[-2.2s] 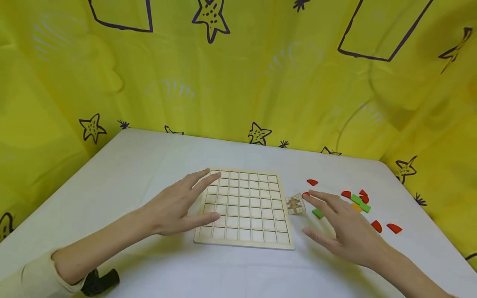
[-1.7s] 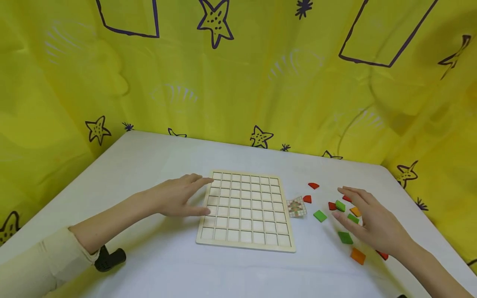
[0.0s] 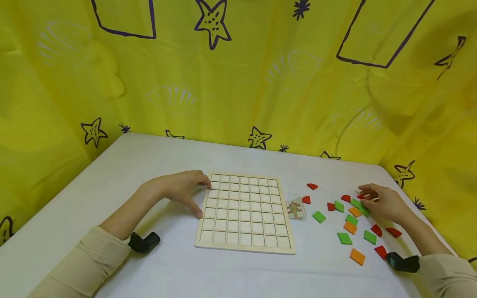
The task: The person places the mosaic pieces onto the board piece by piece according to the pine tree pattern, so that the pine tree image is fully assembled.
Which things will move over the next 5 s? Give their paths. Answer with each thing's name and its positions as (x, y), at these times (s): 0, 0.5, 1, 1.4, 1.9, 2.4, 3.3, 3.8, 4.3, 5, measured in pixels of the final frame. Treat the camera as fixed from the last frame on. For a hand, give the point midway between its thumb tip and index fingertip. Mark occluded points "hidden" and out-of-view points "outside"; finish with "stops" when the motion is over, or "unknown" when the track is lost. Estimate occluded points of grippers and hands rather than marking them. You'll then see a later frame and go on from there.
small red triangle tile: (361, 196) (360, 196) (354, 192) (338, 187) (310, 181) (286, 179) (253, 177) (245, 179) stops
right hand: (364, 197) (363, 198) (358, 193) (342, 189) (314, 184) (291, 181) (256, 179) (248, 180) (246, 181) (258, 177)

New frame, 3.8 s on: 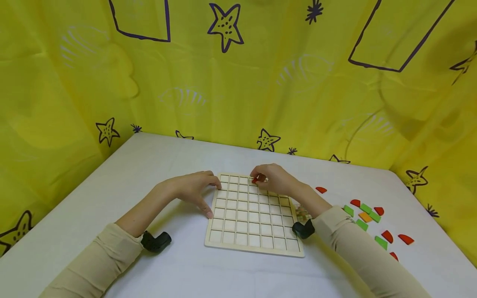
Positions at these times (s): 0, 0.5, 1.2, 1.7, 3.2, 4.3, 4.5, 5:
right hand: (257, 182) (254, 183) (267, 179) (282, 179) (326, 189) (337, 193) (338, 193) (345, 196)

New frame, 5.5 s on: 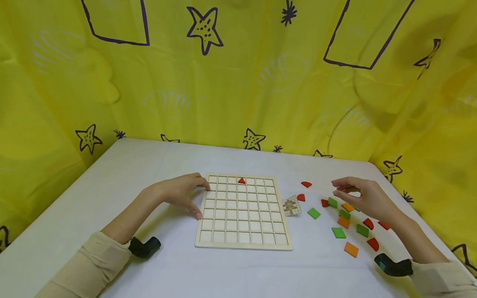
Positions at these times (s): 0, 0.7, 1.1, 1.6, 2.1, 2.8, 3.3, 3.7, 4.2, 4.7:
right hand: (337, 192) (340, 194) (344, 195) (357, 198) (368, 201) (371, 206) (363, 209) (361, 209) (360, 210) (364, 205)

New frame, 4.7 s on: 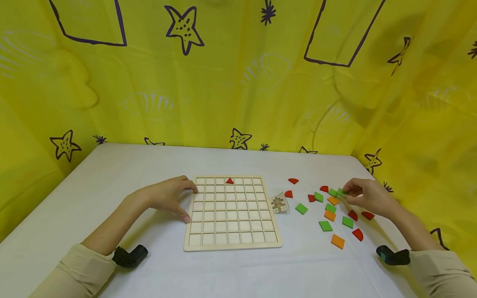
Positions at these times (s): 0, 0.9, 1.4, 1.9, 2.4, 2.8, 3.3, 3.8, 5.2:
green square tile: (341, 193) (312, 183) (295, 180) (282, 179) (268, 179) (255, 181) (241, 184) (232, 187) (229, 188)
right hand: (348, 198) (320, 189) (303, 186) (289, 184) (275, 184) (263, 186) (248, 189) (239, 191) (246, 183)

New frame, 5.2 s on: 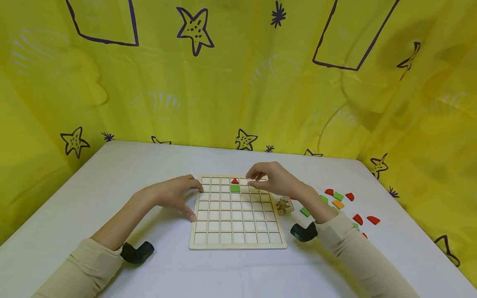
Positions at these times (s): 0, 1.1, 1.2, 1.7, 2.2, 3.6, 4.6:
red quarter-circle tile: (294, 197) (294, 197) (294, 197) (294, 197) (293, 196) (292, 190) (259, 179)
right hand: (252, 184) (288, 188) (291, 189) (302, 195) (300, 201) (298, 194) (266, 182)

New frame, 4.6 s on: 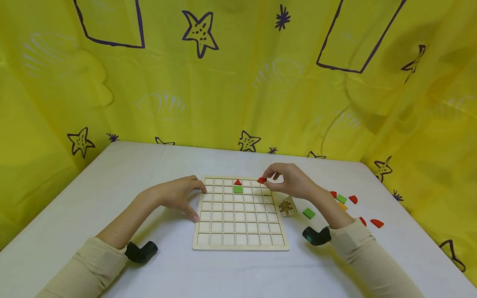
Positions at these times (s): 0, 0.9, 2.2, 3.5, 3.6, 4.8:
red quarter-circle tile: (262, 180) (231, 187) stops
right hand: (269, 184) (237, 190) (243, 187) (296, 181) (300, 182) (302, 187)

